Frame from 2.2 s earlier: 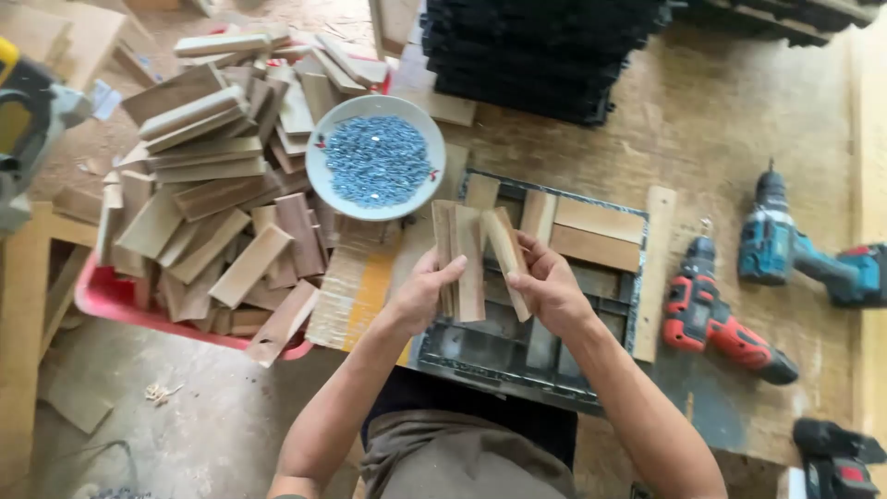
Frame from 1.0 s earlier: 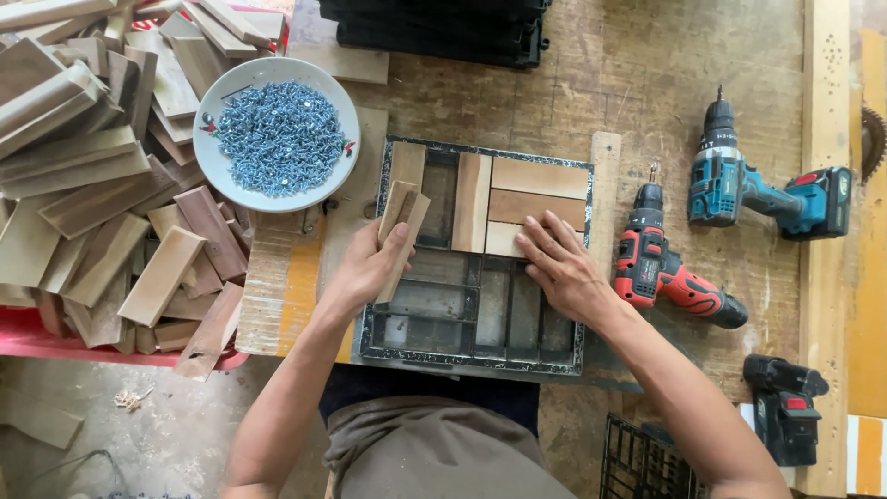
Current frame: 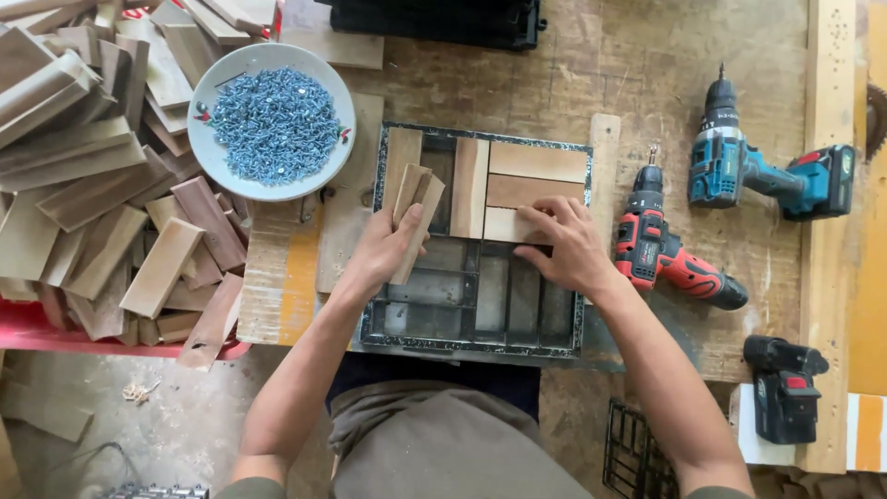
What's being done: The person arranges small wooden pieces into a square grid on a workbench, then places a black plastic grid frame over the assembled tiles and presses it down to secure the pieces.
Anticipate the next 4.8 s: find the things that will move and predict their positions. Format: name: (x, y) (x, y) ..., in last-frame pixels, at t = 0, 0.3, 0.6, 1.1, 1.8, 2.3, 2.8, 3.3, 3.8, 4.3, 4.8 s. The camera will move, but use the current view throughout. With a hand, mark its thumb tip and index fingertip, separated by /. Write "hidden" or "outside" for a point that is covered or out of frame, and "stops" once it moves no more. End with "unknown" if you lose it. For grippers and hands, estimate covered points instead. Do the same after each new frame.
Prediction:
pale wooden slat with reddish knot: (527, 226) (529, 225) (521, 263) (496, 292) (494, 292) (490, 291) (492, 292) (423, 251) (420, 252) (417, 251) (428, 251)
pinkish-grey wooden slat: (419, 229) (423, 232) (422, 231) (418, 232) (420, 232) (417, 233) (361, 233) (297, 254) (308, 252) (340, 243) (364, 220)
tan wooden slat: (406, 202) (413, 207) (410, 203) (406, 204) (407, 203) (405, 205) (334, 211) (262, 237) (278, 236) (316, 225) (356, 215)
left hand: (423, 201)/(429, 230) (430, 206)/(432, 234) (426, 205)/(429, 231) (418, 203)/(423, 225) (420, 204)/(425, 226) (421, 207)/(424, 227) (342, 205)/(370, 224) (275, 229)/(299, 238) (296, 230)/(312, 241) (357, 229)/(349, 235) (394, 252)/(357, 217)
right hand: (517, 250)/(518, 212) (526, 248)/(527, 211) (510, 267)/(548, 216) (474, 283)/(503, 241) (467, 314)/(504, 247) (470, 311)/(491, 243) (476, 310)/(496, 265) (436, 271)/(405, 260) (428, 269)/(419, 257) (430, 276)/(416, 251) (471, 265)/(481, 258)

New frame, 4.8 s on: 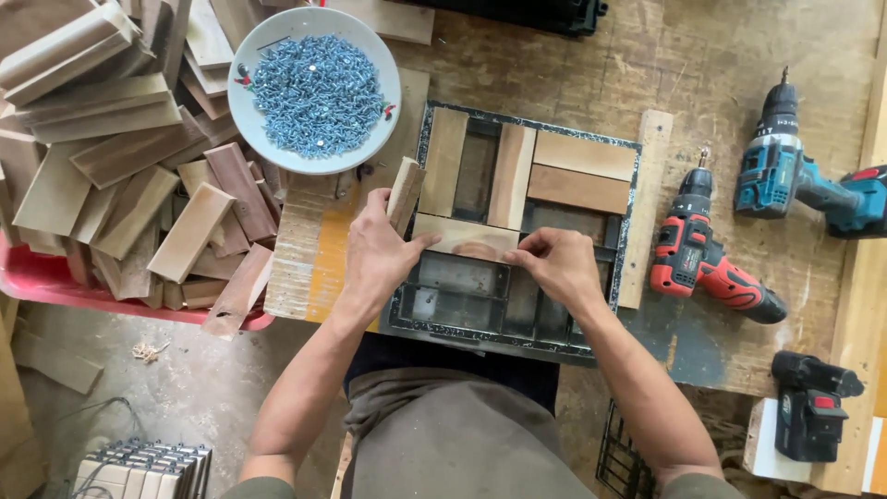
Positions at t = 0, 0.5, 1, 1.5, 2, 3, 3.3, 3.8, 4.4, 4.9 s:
pinkish-grey wooden slat: (405, 201) (413, 200) (423, 198) (442, 263) (505, 255) (474, 171) stops
tan wooden slat: (396, 195) (404, 194) (412, 192) (410, 215) (392, 241) (406, 169) stops
left hand: (433, 236)/(396, 198) (438, 240)/(400, 204) (443, 239)/(406, 207) (417, 226)/(448, 238) (389, 219)/(411, 232) (428, 218)/(405, 172) (429, 214)/(407, 170) (432, 218)/(412, 173) (436, 219)/(408, 184) (427, 220)/(402, 182)
right hand: (506, 255)/(516, 249) (527, 248)/(522, 257) (506, 262)/(515, 262) (486, 271)/(500, 218) (514, 226)/(502, 187) (453, 150)/(490, 112) (455, 153)/(484, 112) (468, 198)/(482, 134) outside (474, 20)/outside

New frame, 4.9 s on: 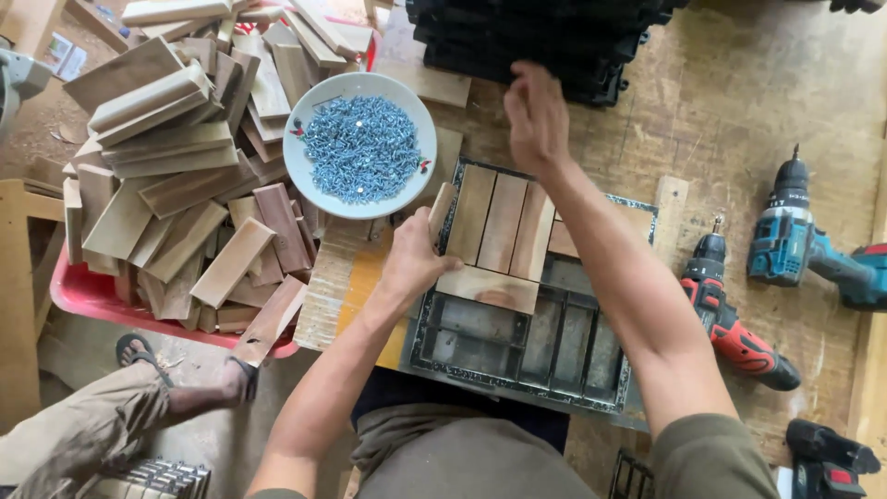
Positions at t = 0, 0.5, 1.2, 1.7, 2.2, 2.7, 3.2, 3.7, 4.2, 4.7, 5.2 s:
tan wooden slat: (439, 216) (466, 243) (592, 275) (591, 274) (592, 276) (597, 281) stops
left hand: (455, 266)/(434, 229) (449, 212)/(478, 248) (537, 291)/(546, 235) (552, 291)/(563, 250) (556, 284)/(556, 249) (547, 314)/(564, 211) (553, 314)/(554, 197) (557, 318)/(578, 255) (556, 320)/(570, 253) (525, 270)/(530, 226) (264, 186)/(231, 167)
right hand: (511, 93)/(513, 70) (526, 160)/(497, 166) (578, 290)/(568, 262) (580, 292)/(570, 272) (600, 325)/(621, 281) (565, 256)/(600, 209) (547, 221)/(569, 174) (616, 216)/(637, 175) (625, 366)/(605, 346) (540, 371)/(541, 314) (397, 198)/(396, 193)

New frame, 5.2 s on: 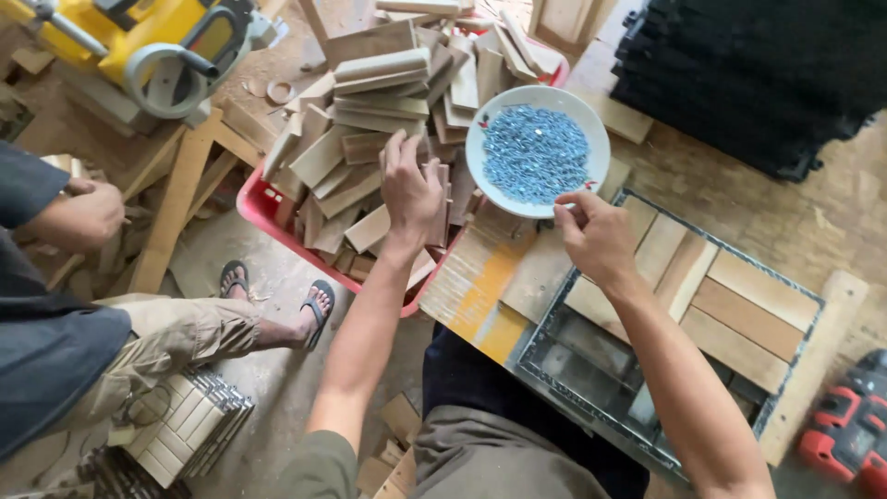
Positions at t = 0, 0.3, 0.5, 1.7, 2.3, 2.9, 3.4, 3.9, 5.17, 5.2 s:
pink and cream striped wooden slat: (380, 107) (384, 110) (383, 112) (771, 392) (780, 419) (775, 402) (731, 297) (708, 235) (603, 228) (604, 229)
left hand: (438, 163)/(420, 139) (394, 123)/(397, 124) (394, 128)/(392, 112) (678, 330)/(688, 299) (656, 344)/(677, 303) (658, 344)/(677, 302) (673, 327)/(684, 319) (677, 310)/(683, 274) (594, 326)/(595, 271) (594, 325)/(596, 271)
right hand: (555, 208)/(555, 204) (477, 194)/(475, 189) (496, 203)/(493, 198) (760, 399)/(753, 351) (796, 407)/(747, 377) (799, 400)/(749, 368) (753, 303)/(757, 269) (733, 231)/(730, 196) (625, 210)/(613, 170) (626, 210)/(613, 171)

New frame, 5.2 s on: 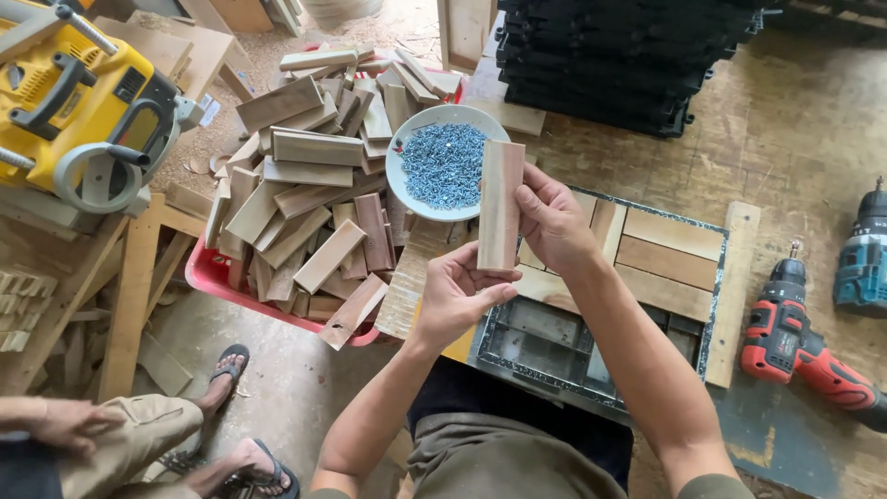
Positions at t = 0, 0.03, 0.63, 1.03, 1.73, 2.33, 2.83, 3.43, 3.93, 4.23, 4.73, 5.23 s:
pink and cream striped wooden slat: (500, 207) (501, 207) (418, 247) (278, 275) stops
light beige wooden slat: (330, 256) (330, 256) (330, 256) (330, 256) (497, 249) (613, 344) (613, 336) (609, 340) stops
wooden slat with knot hole: (353, 310) (353, 310) (353, 310) (353, 310) (354, 304) (519, 289) (555, 297) (555, 300) (553, 300) (553, 301) (549, 299) (589, 289)
left hand: (519, 293)/(508, 246) (519, 293)/(509, 246) (385, 274)/(389, 258) (287, 295)/(250, 288) (364, 323)/(343, 295) (539, 306)/(517, 285) (574, 308)/(552, 288) (566, 306)/(552, 290) (566, 308)/(550, 292) (565, 308)/(549, 292) (557, 297)/(546, 287) (590, 300)/(594, 283)
right hand: (518, 187)/(502, 157) (519, 188)/(502, 157) (488, 228)/(483, 187) (393, 255)/(376, 229) (513, 282)/(516, 257) (591, 351)/(624, 325) (585, 335)/(633, 317) (592, 341)/(618, 322) (602, 338)/(609, 324) (671, 268)/(686, 225) (596, 342)/(613, 301) (626, 308)/(626, 277)

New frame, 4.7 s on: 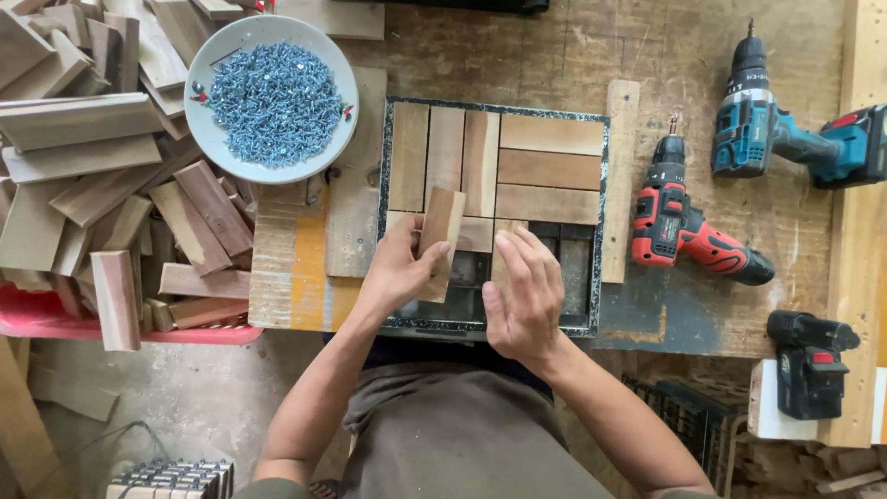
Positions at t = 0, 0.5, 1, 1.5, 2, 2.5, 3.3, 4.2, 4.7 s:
wooden slat with knot hole: (438, 244) (469, 231) (579, 278) (563, 277) (546, 273) (545, 275) (605, 268) (575, 255) (552, 268)
left hand: (445, 240)/(435, 228) (474, 242)/(476, 220) (495, 334)/(511, 259) (504, 330)/(515, 271) (511, 334)/(504, 242) (509, 344)/(507, 243) (556, 369)/(549, 260) (561, 327)/(600, 315) (494, 269)/(486, 192)
right hand: (487, 286)/(497, 237) (517, 236)/(513, 200) (546, 272)/(599, 220) (535, 273)/(580, 227) (529, 265)/(558, 220) (607, 219)/(608, 181) (635, 226)/(616, 198) (607, 224)/(592, 185) (539, 226)/(556, 208)

